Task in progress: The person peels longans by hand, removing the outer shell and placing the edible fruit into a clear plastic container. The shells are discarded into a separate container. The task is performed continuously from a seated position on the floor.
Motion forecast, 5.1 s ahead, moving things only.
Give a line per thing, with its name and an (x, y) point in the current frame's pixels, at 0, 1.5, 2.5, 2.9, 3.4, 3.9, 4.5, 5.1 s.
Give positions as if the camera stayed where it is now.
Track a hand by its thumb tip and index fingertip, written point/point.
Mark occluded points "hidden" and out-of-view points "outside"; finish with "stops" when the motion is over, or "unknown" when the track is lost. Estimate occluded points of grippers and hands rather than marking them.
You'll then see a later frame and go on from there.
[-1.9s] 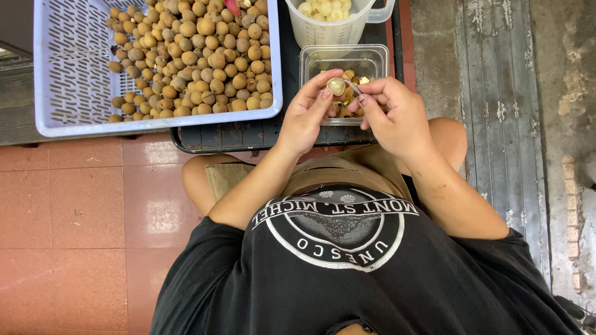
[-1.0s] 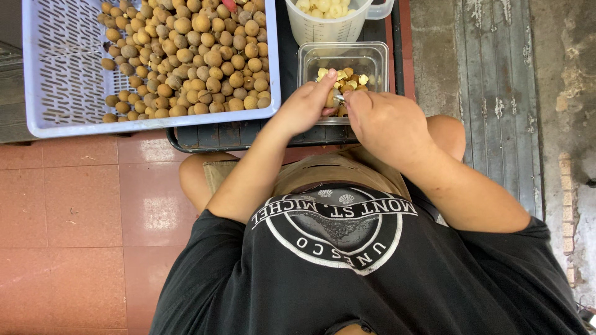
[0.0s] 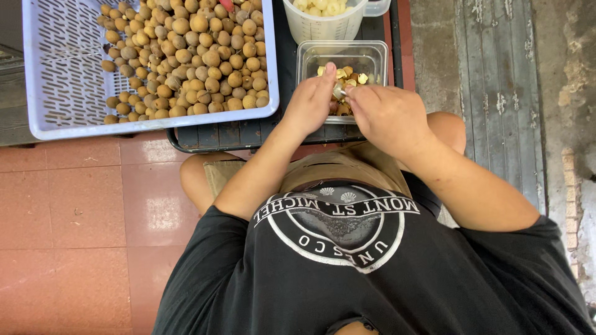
small metal pitting tool: (344, 93) (352, 93) (348, 90) (350, 83) (348, 90) (356, 83) (357, 94) hidden
longan fruit: (335, 90) (338, 85) (340, 85) (329, 80) (332, 80) (321, 78) (332, 76) (338, 92)
left hand: (331, 67)/(333, 98) (330, 92)/(338, 64) (329, 88)/(338, 70) (317, 78)/(323, 62) (323, 83)/(329, 65) (315, 77)/(325, 64) (323, 80)/(328, 67) (330, 88)/(329, 82)
right hand: (352, 99)/(354, 97) (355, 93)/(340, 75) (355, 90)/(343, 69) (353, 89)/(345, 74) (350, 92)/(337, 69) (359, 93)/(349, 84) (360, 97)/(351, 68) (358, 98)/(333, 74)

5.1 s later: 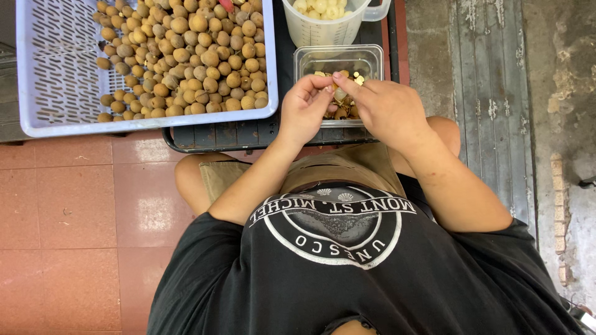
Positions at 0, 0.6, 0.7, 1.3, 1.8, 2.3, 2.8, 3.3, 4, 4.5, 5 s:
small metal pitting tool: hidden hidden hidden hidden hidden hidden (342, 62) (335, 88) (350, 101) hidden hidden
longan fruit: (339, 92) (342, 94) (338, 97) (342, 87) (341, 70) hidden hidden hidden hidden hidden hidden
longan fruit: hidden hidden hidden hidden hidden hidden hidden (302, 66) (326, 85) (325, 88) (337, 114)
left hand: (330, 89)/(329, 82) (333, 91)/(339, 80) (330, 93)/(337, 84) (331, 80)/(337, 69) (345, 86)/(336, 54) (302, 78)/(296, 68) (254, 18)/(248, 3) (289, 62)/(310, 49) (319, 89)/(328, 69) (324, 90)/(327, 78) (335, 106)/(336, 108)
right hand: (359, 99)/(335, 75) (361, 100)/(340, 76) (359, 103)/(335, 81) (353, 91)/(343, 70) (354, 76)/(341, 57) unknown

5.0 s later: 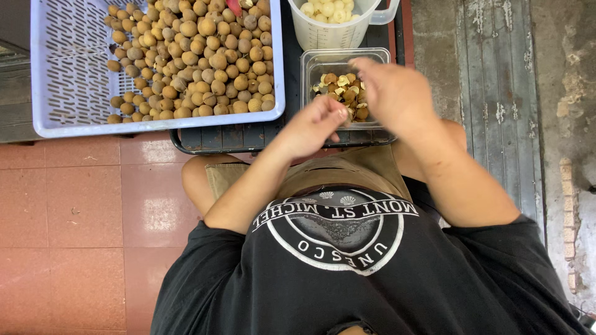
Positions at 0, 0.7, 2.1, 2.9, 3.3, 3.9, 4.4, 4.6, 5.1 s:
longan fruit: (344, 114) (341, 97) (337, 84) (340, 91) (342, 91) (344, 94) (336, 91) stops
left hand: (341, 106)/(342, 108) (335, 98)/(329, 61) (336, 95)/(331, 75) (331, 77)/(343, 86) (339, 87)/(343, 80) (338, 76)/(334, 107) (328, 64)/(340, 100) (319, 65)/(334, 94) (328, 67)/(335, 101)
right hand: (359, 83)/(349, 68) (362, 85)/(351, 68) (354, 97)/(355, 90) (352, 104)/(356, 100) (358, 101)/(362, 95) (362, 106)/(360, 98) (349, 95)/(347, 107) (344, 93)/(347, 103) (356, 91)/(353, 100)

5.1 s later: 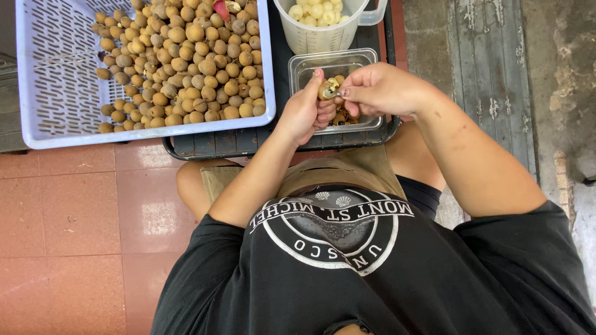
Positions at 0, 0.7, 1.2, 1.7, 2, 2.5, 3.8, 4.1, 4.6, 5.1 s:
small metal pitting tool: (337, 93) (345, 98) (344, 99) (342, 103) (347, 100) stops
left hand: (316, 71)/(325, 104) (324, 94)/(329, 64) (324, 96)/(330, 70) (319, 97)/(327, 75) (322, 95)/(330, 77) (320, 96)/(324, 75) (328, 90)/(330, 75) (330, 97)/(333, 75) stops
right hand: (345, 93)/(343, 102) (351, 99)/(332, 78) (349, 101)/(330, 81) (344, 103)/(328, 84) (348, 101)/(336, 83) (354, 100)/(347, 83) (353, 96)/(345, 76) (354, 103)/(339, 75) (353, 100)/(341, 81) (351, 98)/(344, 80)

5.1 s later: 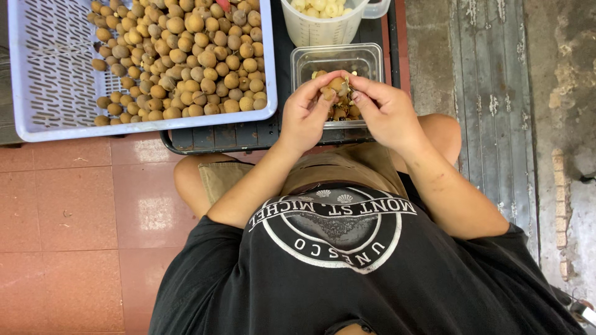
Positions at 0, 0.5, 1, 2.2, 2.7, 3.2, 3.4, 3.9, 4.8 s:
small metal pitting tool: (352, 94) (354, 101) (353, 103) (359, 91) (350, 92) (356, 88) (366, 74) hidden hidden
longan fruit: (335, 87) (337, 94) (339, 100) (329, 91) (336, 88) (335, 80) (329, 82) hidden hidden
left hand: (332, 94)/(338, 74) (332, 100)/(338, 79) (334, 101)/(340, 94) (329, 100)/(325, 58) (341, 101)/(326, 55) (334, 86)/(330, 64) (328, 83)/(333, 64) (218, 51)/(198, 41) (320, 86)/(329, 78)
right hand: (354, 96)/(347, 77) (356, 106)/(340, 77) (355, 102)/(347, 89) (360, 91)/(352, 78) (352, 92)/(341, 72) (356, 88)/(348, 65) (366, 74)/(359, 52) (358, 91)/(351, 71) (352, 102)/(329, 73)

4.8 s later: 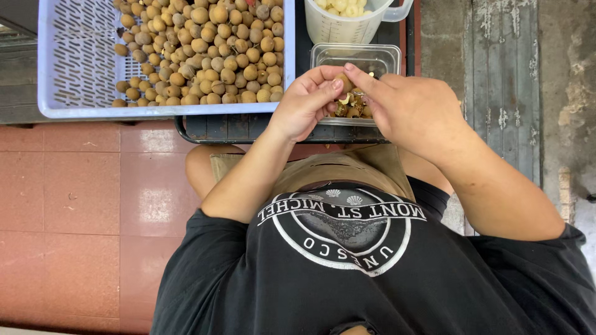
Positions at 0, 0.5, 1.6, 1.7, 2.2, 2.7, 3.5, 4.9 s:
small metal pitting tool: hidden hidden (359, 84) (359, 85) (364, 92) (366, 96) (361, 91) (367, 99)
longan fruit: (344, 83) (343, 89) (346, 81) (346, 81) (351, 86) (350, 93) (352, 92) (356, 84)
left hand: (336, 83)/(345, 76) (342, 88)/(343, 83) (344, 89)/(342, 70) (345, 90)/(342, 70) (348, 90)/(350, 82) (348, 95)/(349, 79) (346, 77)/(345, 99) (350, 92)/(360, 64)
right hand: (367, 100)/(348, 69) (362, 97)/(349, 78) (366, 94)/(363, 89) (366, 93)/(363, 89) (363, 99)/(372, 90) (367, 101)/(377, 89) (368, 102)/(373, 98) (372, 100)/(362, 71)

